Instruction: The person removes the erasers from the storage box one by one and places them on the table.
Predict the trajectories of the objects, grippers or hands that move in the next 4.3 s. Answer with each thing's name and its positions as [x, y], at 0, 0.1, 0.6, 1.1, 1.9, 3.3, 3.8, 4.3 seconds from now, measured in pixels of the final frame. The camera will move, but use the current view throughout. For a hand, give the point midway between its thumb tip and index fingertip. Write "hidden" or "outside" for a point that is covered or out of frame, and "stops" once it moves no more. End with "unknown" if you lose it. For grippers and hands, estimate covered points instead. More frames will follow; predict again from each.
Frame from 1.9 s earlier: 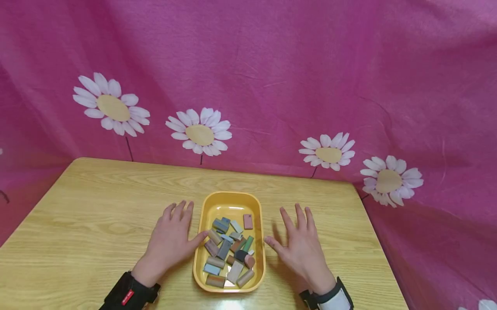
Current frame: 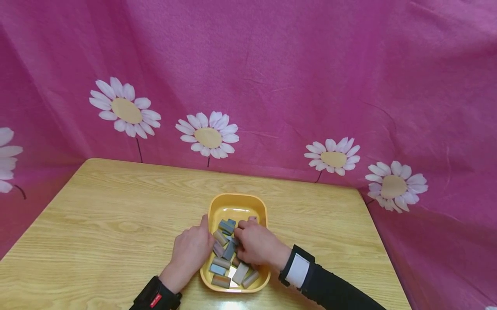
small pale gray-green eraser: hidden hidden [264, 218] [291, 222] stops
tan cylindrical eraser: [222, 263] [222, 263] [222, 263] [222, 263] [222, 263] [222, 263] [219, 264] [236, 234]
right hand: [242, 242] [242, 242] [263, 218] [294, 221] [236, 228] [234, 260] [226, 259] [238, 230]

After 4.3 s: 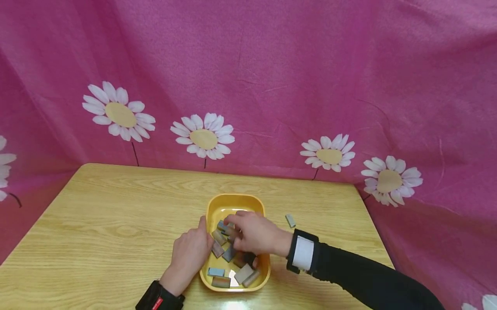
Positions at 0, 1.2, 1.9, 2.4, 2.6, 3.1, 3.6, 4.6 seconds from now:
tan cylindrical eraser: [234, 234] [279, 216] stops
flat off-white eraser: [244, 274] [244, 274] [237, 277] [236, 277] [236, 275] [241, 269] [267, 240] [289, 241]
right hand: [236, 230] [239, 234] [239, 269] [238, 273] [238, 270] [243, 263] [273, 233] [289, 230]

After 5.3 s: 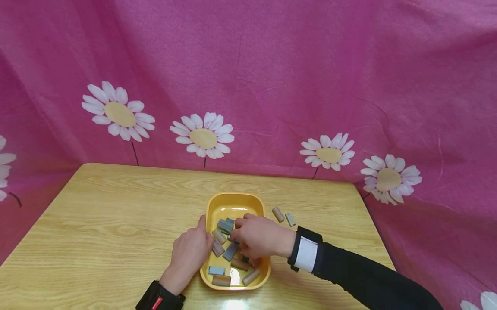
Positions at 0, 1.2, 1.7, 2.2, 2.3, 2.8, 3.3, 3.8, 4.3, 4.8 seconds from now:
brown cylindrical eraser: [240, 264] hidden [279, 206] [296, 209] [296, 209] [299, 215] stops
black oval eraser: [248, 261] [248, 261] [248, 261] [248, 261] [248, 261] [248, 261] [250, 255] [253, 248] [302, 232] [307, 244]
right hand: [243, 242] [242, 260] [278, 207] [294, 207] [291, 203] [253, 242] [246, 262] [259, 241] [300, 232] [305, 242]

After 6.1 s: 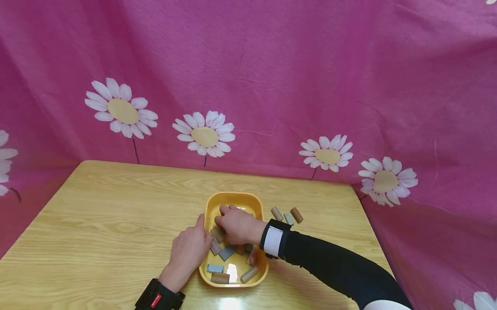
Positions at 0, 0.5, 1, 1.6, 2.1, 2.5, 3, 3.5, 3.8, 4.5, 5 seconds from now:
dark gray-green eraser: [227, 225] [234, 222] [275, 194] [280, 200] stops
tan cylindrical eraser: [217, 234] [217, 234] [217, 234] [217, 234] [217, 234] [217, 234] [217, 237] [220, 235] [244, 206] [267, 200] [267, 202]
right hand: [228, 229] [241, 223] [277, 197] [281, 203] [263, 196] [233, 221] [220, 238] [227, 232] [245, 208] [270, 199] [267, 194]

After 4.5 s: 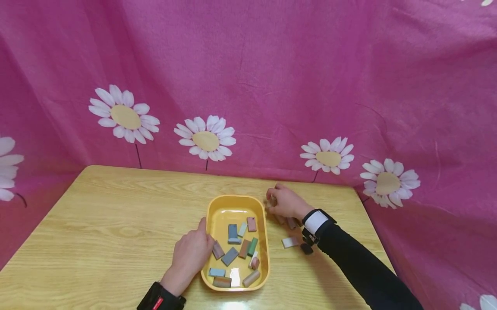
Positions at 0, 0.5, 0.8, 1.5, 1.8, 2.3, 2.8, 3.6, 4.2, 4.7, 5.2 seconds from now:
mauve rectangular eraser: [217, 250] [217, 250] [217, 250] [220, 249] [222, 248] [224, 248] [265, 221] [276, 238] stops
right hand: [271, 202] [268, 197] [246, 207] [220, 252] [221, 253] [228, 248] [264, 224] [273, 238] [241, 233] [221, 269] unknown

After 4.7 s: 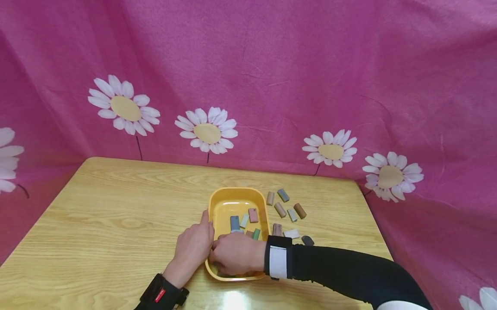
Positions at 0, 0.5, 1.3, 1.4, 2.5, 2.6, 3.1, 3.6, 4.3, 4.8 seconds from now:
tan cylindrical eraser: [254, 268] [254, 268] [254, 268] [254, 268] [254, 268] [254, 268] [254, 268] [254, 268] [266, 249] [274, 234]

